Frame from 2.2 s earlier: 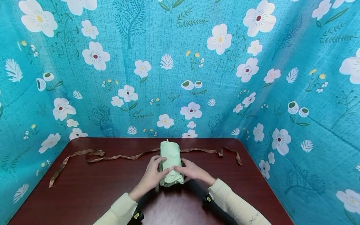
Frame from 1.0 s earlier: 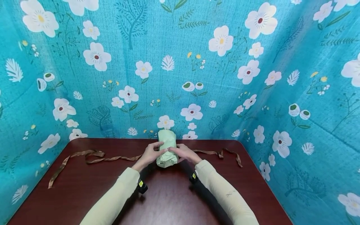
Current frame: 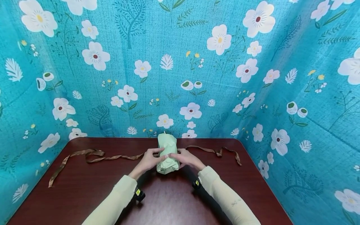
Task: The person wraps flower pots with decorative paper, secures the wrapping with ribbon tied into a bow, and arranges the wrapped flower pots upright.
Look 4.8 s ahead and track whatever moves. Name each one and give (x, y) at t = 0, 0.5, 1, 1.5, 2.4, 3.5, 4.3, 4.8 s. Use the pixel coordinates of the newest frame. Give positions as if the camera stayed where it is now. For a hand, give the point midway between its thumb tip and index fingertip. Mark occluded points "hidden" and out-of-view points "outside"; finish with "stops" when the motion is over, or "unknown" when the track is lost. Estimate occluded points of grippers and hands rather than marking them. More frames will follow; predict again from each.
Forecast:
left hand: (169, 152) (169, 154) (169, 149) (170, 150) (173, 153) (177, 154) stops
right hand: (173, 155) (173, 156) (173, 151) (173, 151) (183, 146) (217, 153) (197, 131) (178, 122)

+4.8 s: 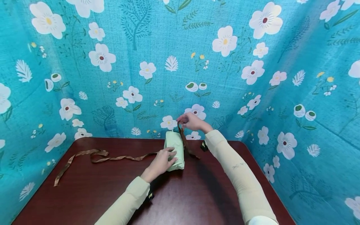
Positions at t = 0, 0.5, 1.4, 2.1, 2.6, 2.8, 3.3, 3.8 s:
left hand: (180, 156) (181, 156) (180, 156) (180, 156) (178, 156) (177, 156) (172, 156) (144, 157)
right hand: (182, 123) (155, 109) (163, 141) (176, 144) (181, 149) (179, 151) (177, 151) (176, 151)

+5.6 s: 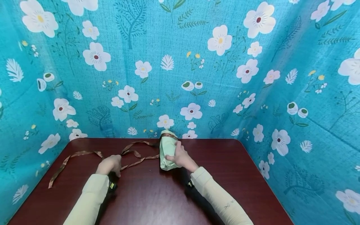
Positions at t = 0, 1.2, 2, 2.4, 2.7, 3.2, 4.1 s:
brown satin ribbon: (130, 165) (152, 128) (177, 123) (180, 136) (182, 140) (168, 149) (165, 141)
left hand: (122, 172) (153, 124) (185, 122) (194, 121) (192, 126) (155, 160) (159, 137)

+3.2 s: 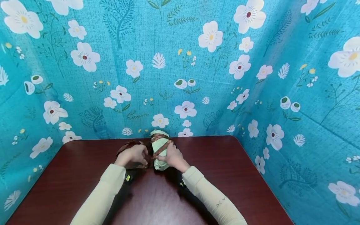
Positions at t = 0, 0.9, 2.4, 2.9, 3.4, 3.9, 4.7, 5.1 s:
brown satin ribbon: (162, 148) (159, 140) (160, 137) (159, 139) (160, 141) (161, 141) stops
left hand: (150, 159) (153, 137) (158, 142) (158, 144) (159, 146) (159, 147) (162, 149) (161, 149)
right hand: (166, 150) (166, 151) (166, 151) (165, 151) (166, 150) (171, 144) (174, 150) (173, 146)

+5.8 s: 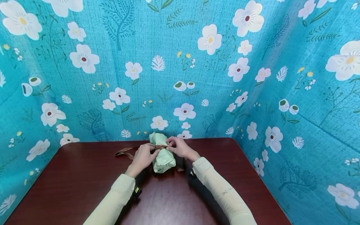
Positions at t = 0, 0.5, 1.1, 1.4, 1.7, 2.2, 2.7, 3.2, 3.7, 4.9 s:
right hand: (169, 146) (170, 146) (168, 139) (168, 145) (168, 146) (169, 142) (169, 144) (171, 141) (173, 138) (194, 143)

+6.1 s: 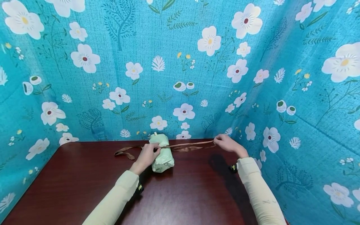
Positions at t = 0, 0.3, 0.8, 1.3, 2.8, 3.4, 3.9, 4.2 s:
left hand: (164, 149) (164, 149) (164, 149) (164, 150) (157, 148) (153, 155) (148, 156) (153, 153)
right hand: (220, 142) (222, 141) (225, 142) (232, 139) (172, 144) stops

